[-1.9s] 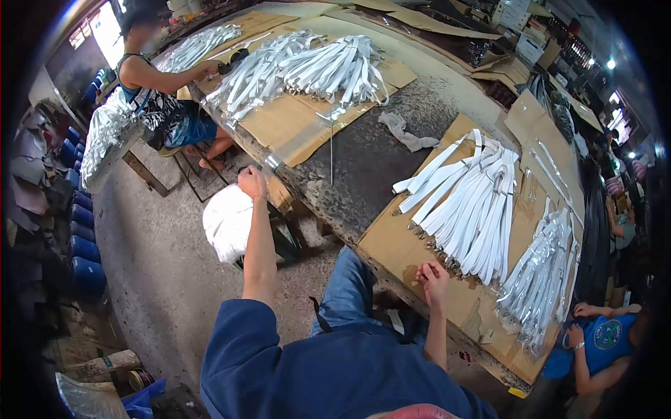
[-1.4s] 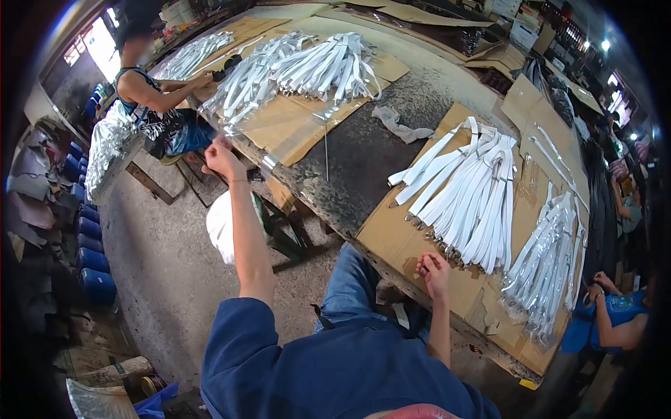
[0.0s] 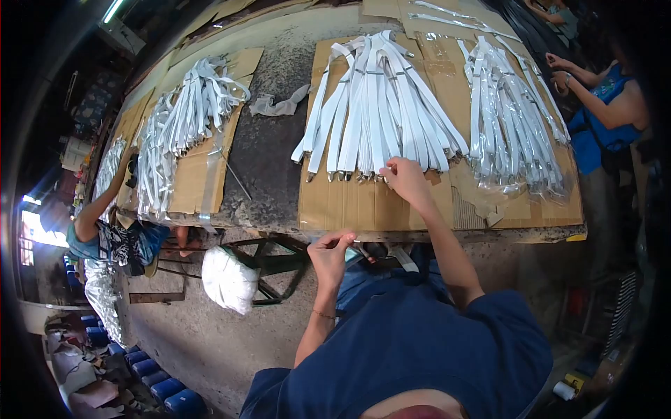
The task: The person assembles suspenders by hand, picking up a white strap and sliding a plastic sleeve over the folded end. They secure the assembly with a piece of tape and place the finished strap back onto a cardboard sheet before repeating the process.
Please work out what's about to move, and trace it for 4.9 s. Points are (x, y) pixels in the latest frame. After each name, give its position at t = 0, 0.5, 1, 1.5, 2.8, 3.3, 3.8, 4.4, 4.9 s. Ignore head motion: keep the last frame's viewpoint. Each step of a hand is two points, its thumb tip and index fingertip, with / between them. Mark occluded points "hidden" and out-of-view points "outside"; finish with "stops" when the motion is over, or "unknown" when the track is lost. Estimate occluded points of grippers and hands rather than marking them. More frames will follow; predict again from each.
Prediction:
clear plastic sleeve: (315, 209) (317, 194) (315, 202) (368, 239) (334, 233) (362, 222) (368, 224) (375, 220) (373, 214)
left hand: (349, 233)/(350, 232) (362, 223)/(370, 225) (351, 227)/(356, 231) (348, 227)/(353, 226) (325, 221)/(324, 221) (356, 200)/(353, 201) (360, 192)/(361, 193) (367, 182)/(369, 181) (367, 171)/(369, 172)
right hand: (380, 172)/(384, 167) (373, 221)/(372, 225) (365, 246)/(359, 237) (384, 286)/(381, 279) (378, 168)/(390, 168) (371, 175)/(374, 174) (371, 180)/(375, 175) (368, 152)/(368, 161) (366, 148)/(369, 157)

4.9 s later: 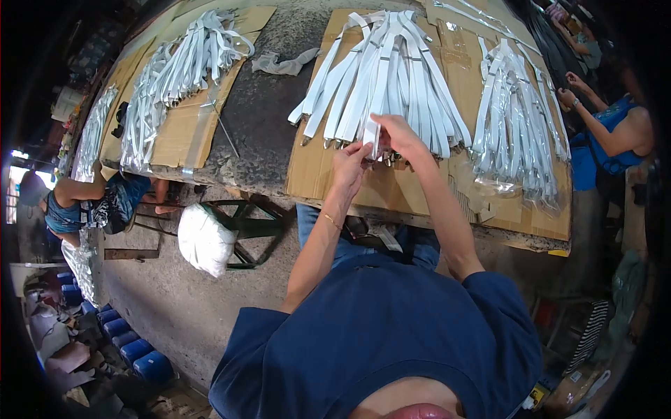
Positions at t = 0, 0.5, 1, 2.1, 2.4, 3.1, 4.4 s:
white suspenders with metal clips: (380, 84) (380, 90) (366, 102) (369, 101) (374, 101) (376, 105) (404, 55)
clear plastic sleeve: (367, 189) (372, 193) (370, 186) (372, 184) (371, 184) (366, 182) (366, 102)
left hand: (368, 143)/(370, 144) (378, 140)/(379, 141) (370, 120)/(371, 121) (369, 112)/(369, 110) (370, 105)/(369, 102) (374, 104)/(372, 102) (431, 41)/(414, 22)
right hand: (371, 119)/(372, 129) (378, 102)/(374, 105) (375, 100)/(371, 105) (378, 91)/(379, 86) (378, 99)/(377, 98) (374, 90)/(384, 94) (410, 171)/(413, 165)

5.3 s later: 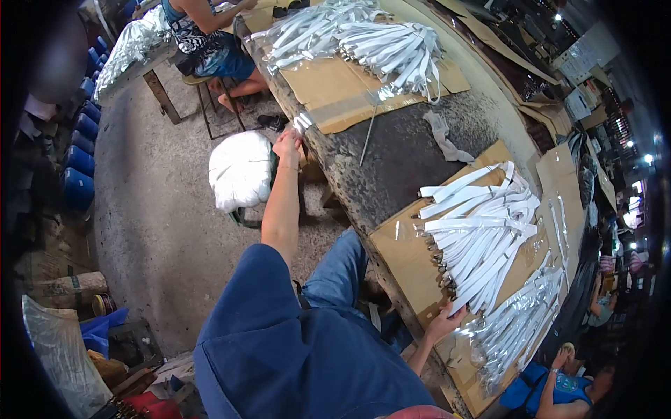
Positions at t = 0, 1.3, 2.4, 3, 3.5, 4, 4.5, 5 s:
white suspenders with metal clips: (503, 233) (498, 245) (507, 276) stops
clear plastic sleeve: (338, 111) (433, 239) (422, 325) (424, 325) (417, 323) stops
left hand: (293, 127)/(290, 129) (331, 295)/(325, 287) (440, 312)/(439, 309) (441, 308)/(439, 307) (436, 310)/(432, 309) (438, 315)/(437, 315) (433, 310)/(431, 309) (434, 311)/(430, 311)
right hand: (452, 303)/(462, 301) (455, 300)/(461, 300) (439, 321)/(447, 309) (443, 318)/(447, 309) (435, 316)/(438, 311) stops

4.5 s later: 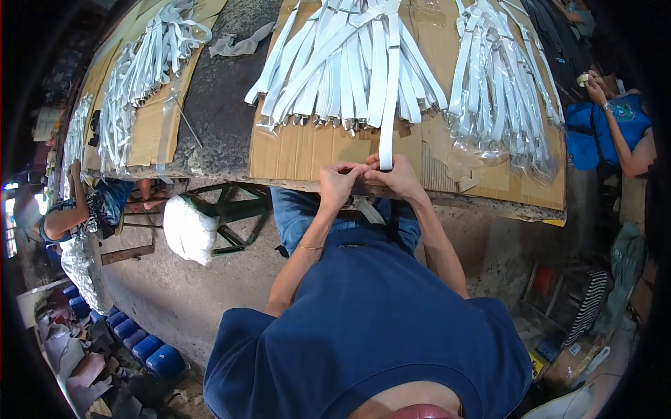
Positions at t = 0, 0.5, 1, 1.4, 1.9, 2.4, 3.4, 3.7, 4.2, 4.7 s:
white suspenders with metal clips: (389, 50) (389, 52) (390, 53) (390, 52) (391, 52) (392, 55) (394, 57) (392, 55) (391, 58) (399, 77)
left hand: (362, 167)/(361, 167) (363, 166)/(362, 171) (364, 160)/(363, 162) (353, 154)/(356, 154) (355, 159)/(357, 159) (363, 164)/(364, 162) (376, 168)/(377, 167) (373, 163)/(376, 165) (375, 153)/(378, 156) (386, 164)/(391, 168)
right hand: (367, 176)/(370, 164) (366, 175)/(371, 164) (365, 176)/(368, 170) (367, 169)/(375, 169) (367, 165)/(369, 160) (385, 146)/(380, 152) (374, 141)/(372, 139) (376, 131)/(373, 129) (373, 136)/(371, 138) (390, 112)/(382, 114)

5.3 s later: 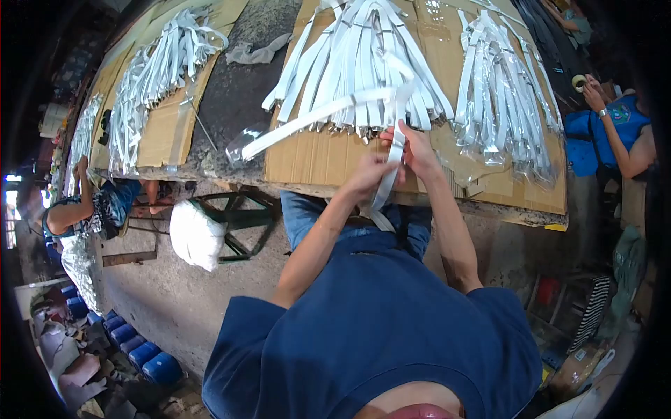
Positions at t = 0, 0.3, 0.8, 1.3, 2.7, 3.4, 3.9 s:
white suspenders with metal clips: (396, 101) (385, 119) (385, 129) (387, 131) (384, 131) (546, 87) (575, 87)
clear plastic sleeve: (297, 125) (288, 140) (290, 146) (290, 146) (289, 147) (488, 95) (554, 125)
clear plastic sleeve: (382, 197) (373, 193) (376, 195) (382, 195) (382, 191) (513, 157) (566, 131)
left hand: (396, 159)/(400, 163) (385, 147)/(391, 150) (383, 152)/(388, 154) (383, 150)/(388, 152) (386, 147)/(390, 152) (432, 117)/(424, 97) (499, 177)/(499, 172)
right hand: (402, 122)/(388, 129) (390, 140)/(380, 146) (390, 144)/(386, 144) (388, 173)/(387, 176) (380, 135)/(380, 134) (584, 93)/(574, 79) (592, 62)/(582, 46)

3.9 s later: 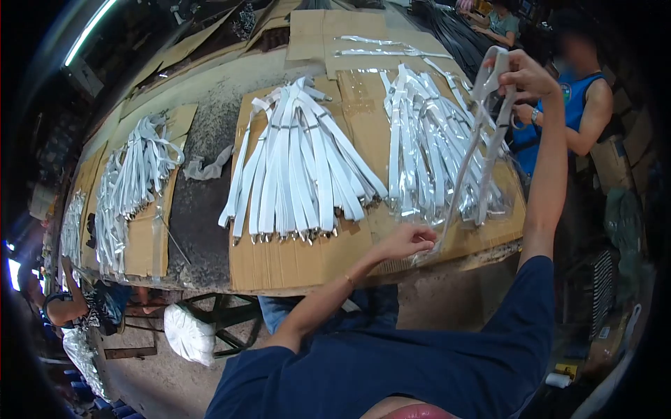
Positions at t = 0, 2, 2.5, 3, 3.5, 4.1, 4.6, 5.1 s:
clear plastic sleeve: hidden (158, 247) (157, 264) (158, 257) (156, 282) (74, 343) (202, 324) (276, 308)
left hand: (432, 244)/(435, 238) (159, 293)/(166, 289) (156, 299)/(158, 297) (159, 292)/(159, 298) (149, 300)/(150, 300) (77, 328)/(84, 328) (236, 318)/(236, 318) (256, 297)/(261, 289)
right hand: (499, 80)/(487, 66) (283, 234)/(285, 225) (276, 253)/(276, 245) (270, 258)/(274, 253) (270, 257)/(273, 254) (272, 256)/(274, 252) (250, 326)/(247, 317) (282, 313)/(280, 314)

